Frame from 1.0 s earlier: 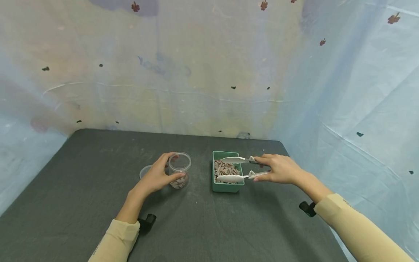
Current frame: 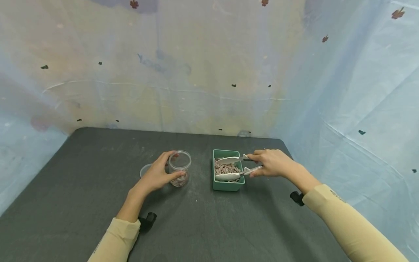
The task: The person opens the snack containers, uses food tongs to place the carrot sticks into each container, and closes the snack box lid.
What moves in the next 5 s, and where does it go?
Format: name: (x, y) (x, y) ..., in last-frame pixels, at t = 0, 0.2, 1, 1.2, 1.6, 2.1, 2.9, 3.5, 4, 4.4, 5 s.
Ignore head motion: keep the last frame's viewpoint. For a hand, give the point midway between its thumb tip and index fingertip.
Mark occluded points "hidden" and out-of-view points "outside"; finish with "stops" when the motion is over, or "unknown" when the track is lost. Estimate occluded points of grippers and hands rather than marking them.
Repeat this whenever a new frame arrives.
white-tipped food tongs: (241, 167) (241, 167) (242, 169) (243, 169) (243, 169) (244, 170) (249, 170) (253, 168) (255, 164) (254, 159) (247, 153)
bunch of brownish snack sticks: hidden hidden hidden hidden hidden hidden (221, 164) (225, 158) (227, 152) (225, 147) (217, 141)
right hand: (246, 168) (247, 168) (247, 170) (248, 170) (248, 171) (250, 172) (256, 174) (260, 174) (262, 170) (260, 166) (254, 161)

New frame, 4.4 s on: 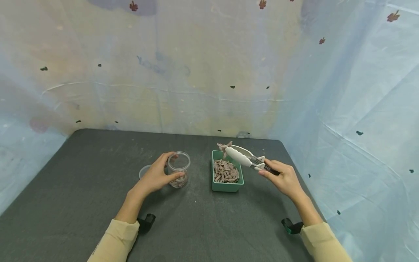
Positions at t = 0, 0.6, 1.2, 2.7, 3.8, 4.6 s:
white-tipped food tongs: (253, 160) (246, 154) (231, 154) (207, 161) (217, 159) (243, 160)
bunch of brownish snack sticks: (224, 148) (217, 142) (200, 142) (177, 156) hidden hidden
right hand: (259, 167) (253, 162) (237, 160) (216, 164) (226, 163) (252, 164)

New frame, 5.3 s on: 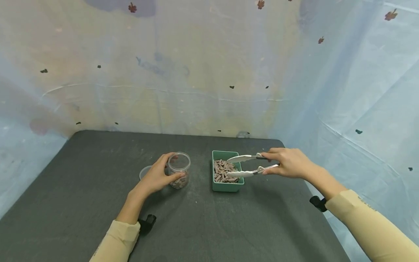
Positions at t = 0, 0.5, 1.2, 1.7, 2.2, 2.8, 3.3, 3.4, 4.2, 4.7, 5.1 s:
bunch of brownish snack sticks: hidden hidden hidden hidden hidden hidden (226, 168) (226, 168) (225, 163) (225, 159) (225, 158)
right hand: (260, 165) (256, 165) (250, 165) (250, 166) (251, 166) (255, 167) stops

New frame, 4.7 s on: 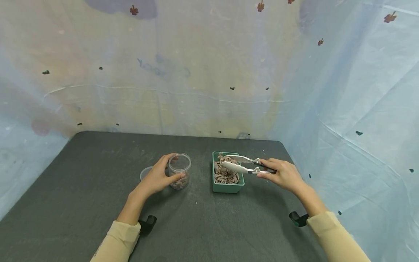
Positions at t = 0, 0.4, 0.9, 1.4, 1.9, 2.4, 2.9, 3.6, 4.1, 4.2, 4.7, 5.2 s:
white-tipped food tongs: (249, 165) (249, 166) (248, 165) (247, 161) (244, 157) (239, 155) (231, 153) (217, 151) (207, 155) (206, 156) (203, 158) (202, 158)
bunch of brownish snack sticks: (225, 160) (225, 159) (226, 157) (224, 153) (220, 149) (215, 148) (207, 145) (192, 146) (182, 152) (181, 154) (179, 158) hidden
right hand: (257, 169) (256, 171) (257, 170) (255, 166) (252, 163) (246, 161) (239, 157) (225, 155) (215, 159) (213, 159) (210, 161) (210, 162)

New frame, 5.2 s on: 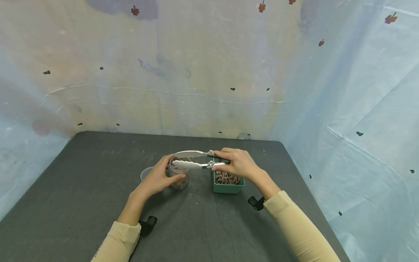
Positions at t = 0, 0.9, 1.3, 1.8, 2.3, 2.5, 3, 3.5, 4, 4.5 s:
white-tipped food tongs: (203, 159) (223, 157) (237, 163) (246, 167) (243, 170) (241, 170) (239, 172) (240, 173) stops
right hand: (210, 162) (230, 162) (244, 167) (252, 169) (248, 170) (245, 170) (245, 171) (246, 173) (247, 174) (249, 175)

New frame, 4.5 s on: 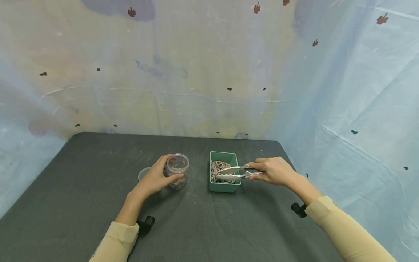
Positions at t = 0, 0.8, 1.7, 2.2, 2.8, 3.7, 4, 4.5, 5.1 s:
white-tipped food tongs: (241, 172) (245, 168) (244, 163) (231, 159) (214, 157) (203, 160) (203, 160) (215, 157) (236, 160)
bunch of brownish snack sticks: hidden (218, 166) (216, 157) (202, 154) (183, 153) (173, 160) hidden hidden hidden
right hand: (247, 174) (253, 171) (252, 166) (238, 163) (220, 160) (209, 163) (210, 164) (221, 161) (243, 163)

